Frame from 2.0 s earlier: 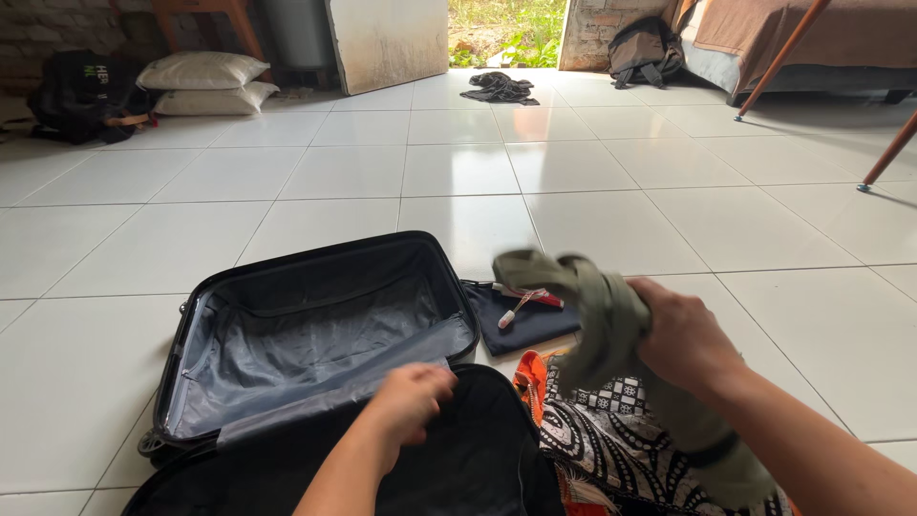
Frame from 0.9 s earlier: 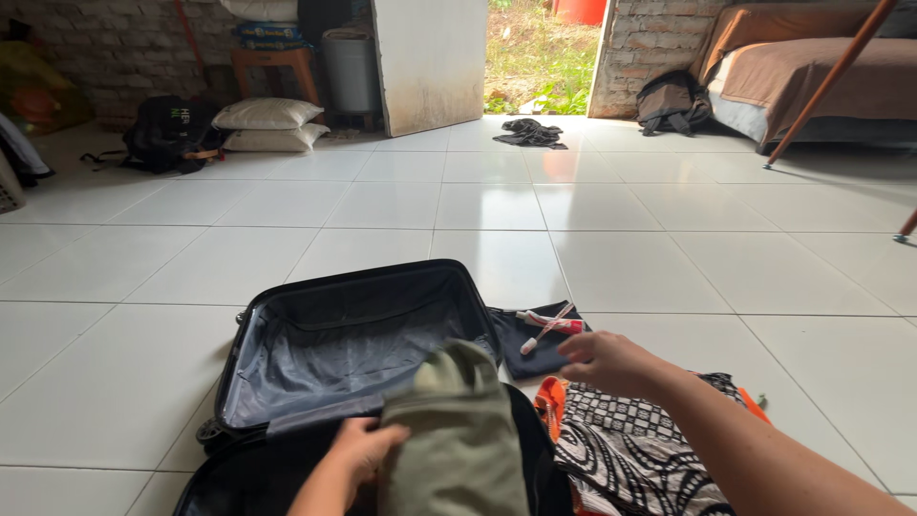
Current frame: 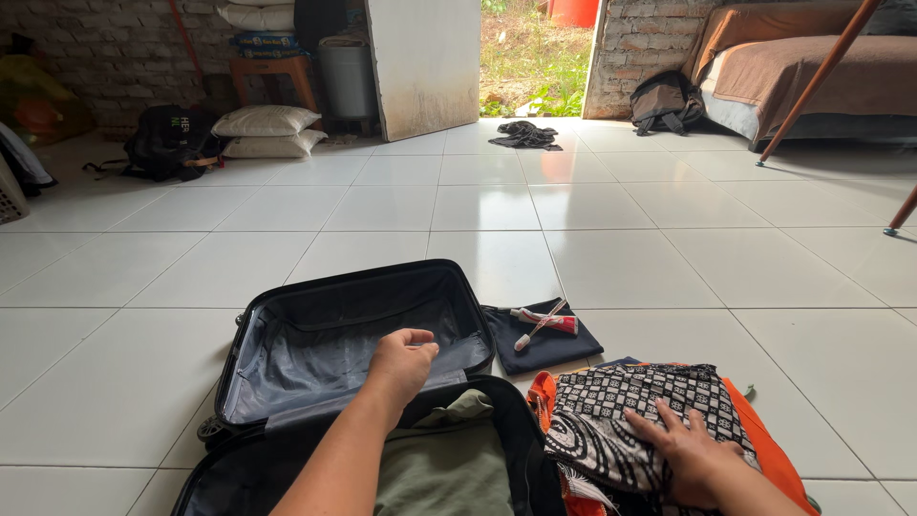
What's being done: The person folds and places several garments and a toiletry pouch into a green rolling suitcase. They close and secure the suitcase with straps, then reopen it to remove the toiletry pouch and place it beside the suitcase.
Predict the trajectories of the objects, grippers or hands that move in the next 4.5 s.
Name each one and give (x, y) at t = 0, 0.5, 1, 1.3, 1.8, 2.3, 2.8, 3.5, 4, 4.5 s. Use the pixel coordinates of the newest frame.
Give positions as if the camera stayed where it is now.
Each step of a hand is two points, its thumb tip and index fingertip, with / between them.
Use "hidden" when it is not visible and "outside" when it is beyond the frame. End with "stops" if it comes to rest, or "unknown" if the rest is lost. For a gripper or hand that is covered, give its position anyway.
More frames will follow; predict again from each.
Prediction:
black and white patterned garment: (642, 427) (643, 432) (631, 383) (481, 399) (341, 495) outside stops
orange and yellow shorts: (759, 444) (759, 444) (759, 444) (759, 444) (759, 444) (759, 444) (656, 412) (514, 256) (329, 275) (304, 399)
left hand: (435, 347)/(433, 339) (435, 357)/(435, 349) (426, 361)/(427, 356) (439, 392)/(383, 275) (299, 489)/(244, 473) (395, 420)/(380, 389) (401, 372)/(391, 347) (425, 173)/(440, 231) (343, 91)/(388, 154) (298, 282)/(293, 292)
right hand: (677, 495)/(629, 416) (682, 431)/(722, 397) (642, 362)/(639, 351) (529, 364)/(497, 318) (513, 416)/(498, 366) outside/(632, 477) (665, 370)/(648, 365) (535, 153)/(527, 170) (348, 158)/(332, 177) (337, 254)/(340, 248)

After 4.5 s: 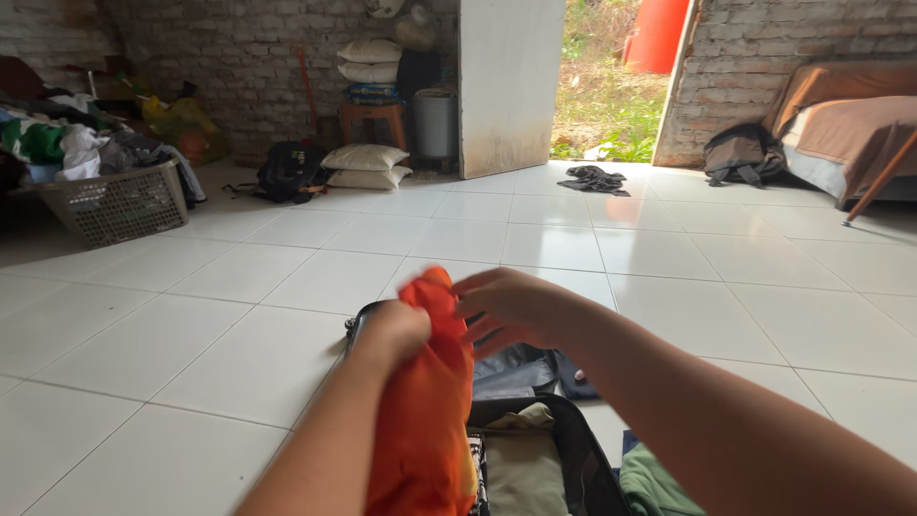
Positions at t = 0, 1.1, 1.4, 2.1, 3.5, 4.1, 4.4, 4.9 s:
orange and yellow shorts: (427, 401) outside stops
green sweatshirt: (653, 484) (653, 484) (653, 484) (653, 484) (564, 323) (519, 496) outside outside
left hand: (415, 315)/(406, 322) (497, 375)/(485, 355) (519, 372)/(519, 362) (537, 394)/(539, 389) (510, 323)/(452, 287) (506, 439)/(469, 403) (429, 421)/(426, 403) (514, 515)/(498, 458)
right hand: (457, 304)/(451, 296) (638, 387)/(630, 375) (655, 425)/(651, 403) outside/(640, 470) (662, 61)/(603, 79) (549, 391)/(540, 375) (489, 490)/(492, 434) (555, 453)/(556, 429)

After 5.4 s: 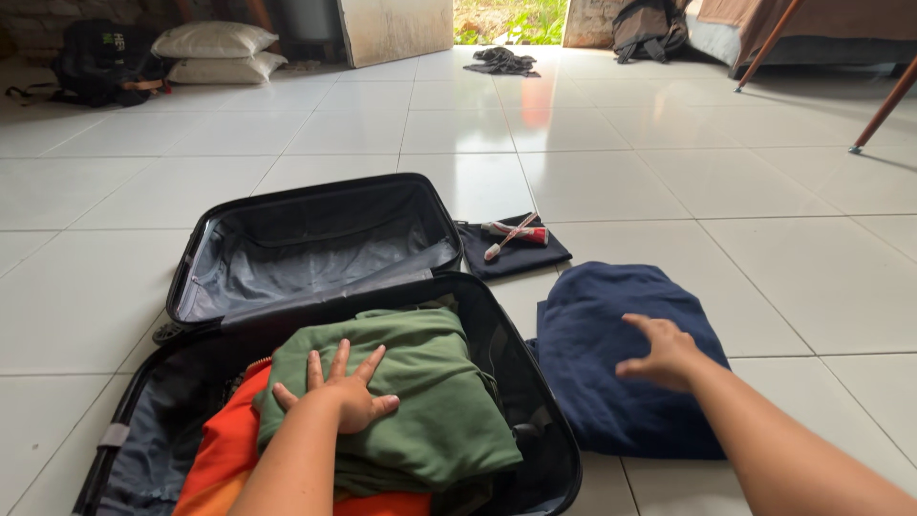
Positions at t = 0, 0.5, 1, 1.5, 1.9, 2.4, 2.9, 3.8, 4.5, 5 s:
navy blue sweatshirt: (630, 358) (630, 358) (642, 322) (555, 12) outside (193, 403) (102, 422) (208, 419) (191, 403) (191, 403)
gray suitcase strap with buckle: (115, 434) (115, 434) (115, 434) (115, 434) (115, 434) (115, 434) (115, 434) (115, 434) (170, 434) (38, 458)
left hand: (400, 399)/(377, 347) (396, 403)/(373, 350) (388, 408)/(366, 351) (328, 165)/(337, 178) outside (269, 352)/(211, 336) (295, 337)/(278, 326) (291, 364)/(256, 360) (217, 420)/(204, 428) (28, 397)/(19, 430)
right hand: (617, 373)/(624, 312) (639, 441)/(598, 365) (661, 279)/(665, 268) outside outside (268, 318)/(282, 293) (278, 408)/(265, 377) (300, 394)/(304, 352) (275, 499)/(279, 372) (265, 500)/(275, 378)

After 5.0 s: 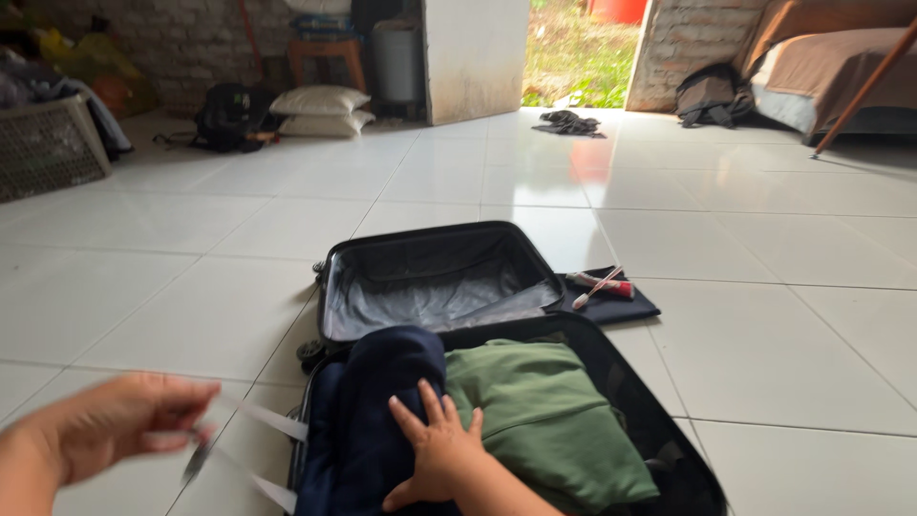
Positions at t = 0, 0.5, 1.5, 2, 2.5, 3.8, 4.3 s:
dark zippered toiletry pouch: (605, 297) (605, 297) (605, 297) (611, 273) (655, 323) (731, 434) (772, 415)
toothbrush and toothpaste tube: (600, 285) (600, 285) (600, 285) (600, 285) (600, 285) (737, 396) (785, 384)
gray suitcase strap with buckle: (236, 444) (375, 413) hidden hidden hidden hidden hidden
left hand: (212, 393)/(201, 421) (450, 372)/(434, 348) (539, 363)/(500, 292) (525, 356)/(493, 290) (524, 355)/(513, 295) (652, 404)/(644, 395) (744, 356)/(748, 344)
right hand: (389, 515)/(395, 400) (511, 383)/(508, 360) (598, 331)/(582, 313) (596, 326)/(589, 325) (650, 391)/(640, 385) (770, 456)/(703, 397) (789, 400)/(773, 393)

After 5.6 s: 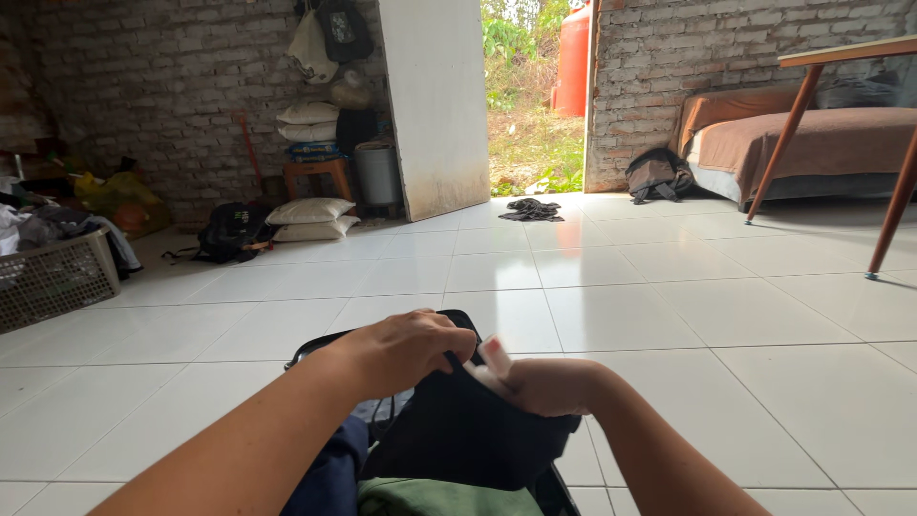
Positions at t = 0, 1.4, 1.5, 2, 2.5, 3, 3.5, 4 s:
dark zippered toiletry pouch: (466, 427) (531, 464) (531, 467) (509, 490) (476, 415) (482, 384) outside (492, 492)
left hand: (435, 359)/(454, 367) (458, 369)/(480, 369) (459, 365)/(480, 367) (434, 324)/(455, 334) (355, 287)/(374, 292) (367, 403)/(391, 349) (302, 482)/(301, 460) outside
right hand: (504, 400)/(510, 410) (492, 421)/(490, 418) (493, 421)/(496, 416) (540, 429)/(548, 432) (521, 365)/(530, 365) (504, 349)/(503, 337) (443, 473)/(433, 460) (465, 448)/(461, 443)

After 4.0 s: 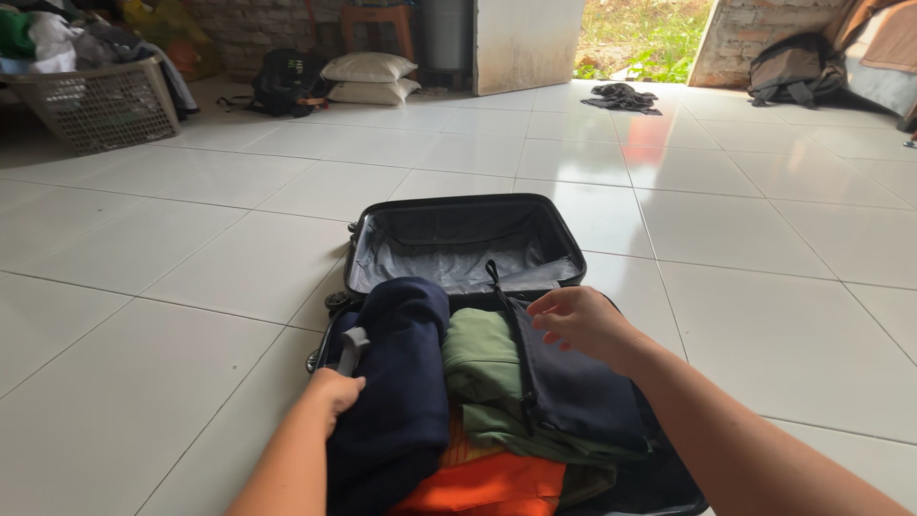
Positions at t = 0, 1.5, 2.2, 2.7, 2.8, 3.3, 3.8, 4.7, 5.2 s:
gray suitcase strap with buckle: (348, 354) (444, 327) (453, 342) (443, 349) (444, 348) (438, 352) (427, 358) (378, 362) (377, 353)
gray suitcase strap with buckle: hidden hidden hidden hidden hidden (615, 353) (615, 353) (590, 333) (620, 353)
left hand: (359, 380)/(349, 384) (539, 321)/(517, 266) (554, 350)/(542, 326) (534, 369)/(519, 349) (532, 368)/(517, 351) (526, 371)/(513, 350) (519, 360)/(504, 347) (479, 313)/(460, 291) (470, 312)/(451, 290)
right hand: (537, 320)/(531, 315) (529, 296)/(533, 299) (617, 351)/(610, 351) (612, 380)/(610, 359) (610, 379)/(611, 359) (613, 361)/(606, 358) (585, 323)/(568, 272) (582, 355)/(568, 313) (626, 342)/(623, 344)

